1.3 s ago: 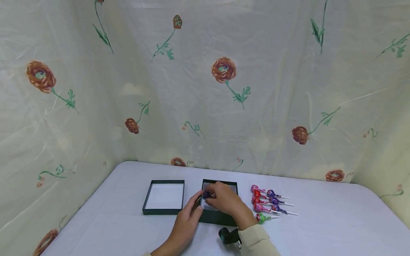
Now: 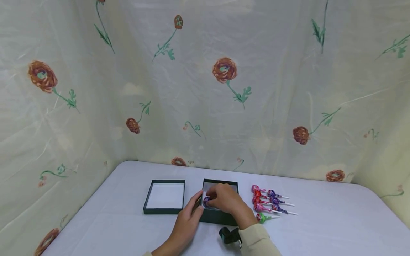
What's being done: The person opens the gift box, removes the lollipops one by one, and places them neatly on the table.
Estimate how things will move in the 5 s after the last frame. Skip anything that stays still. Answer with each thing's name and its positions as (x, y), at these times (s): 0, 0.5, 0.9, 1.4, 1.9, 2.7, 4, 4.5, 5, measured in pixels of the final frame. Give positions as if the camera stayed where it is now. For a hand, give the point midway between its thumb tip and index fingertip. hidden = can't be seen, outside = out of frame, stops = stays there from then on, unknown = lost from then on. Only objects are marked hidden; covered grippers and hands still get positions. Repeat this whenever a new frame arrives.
purple and pink wrapped lollipop: (206, 201) (206, 201) (207, 198) (206, 192) (209, 183) (219, 183) (237, 182) (243, 183) (245, 184)
right hand: (211, 195) (211, 197) (211, 194) (210, 189) (213, 181) (221, 182) (239, 180) (244, 180) (246, 181)

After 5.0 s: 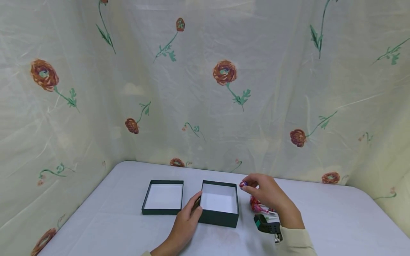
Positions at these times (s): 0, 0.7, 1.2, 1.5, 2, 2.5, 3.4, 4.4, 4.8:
purple and pink wrapped lollipop: (243, 185) (249, 186) (254, 184) (258, 185) (266, 195) (270, 203) (274, 210) (274, 214) (277, 216)
right hand: (244, 182) (249, 184) (255, 181) (258, 182) (266, 191) (271, 199) (275, 206) stops

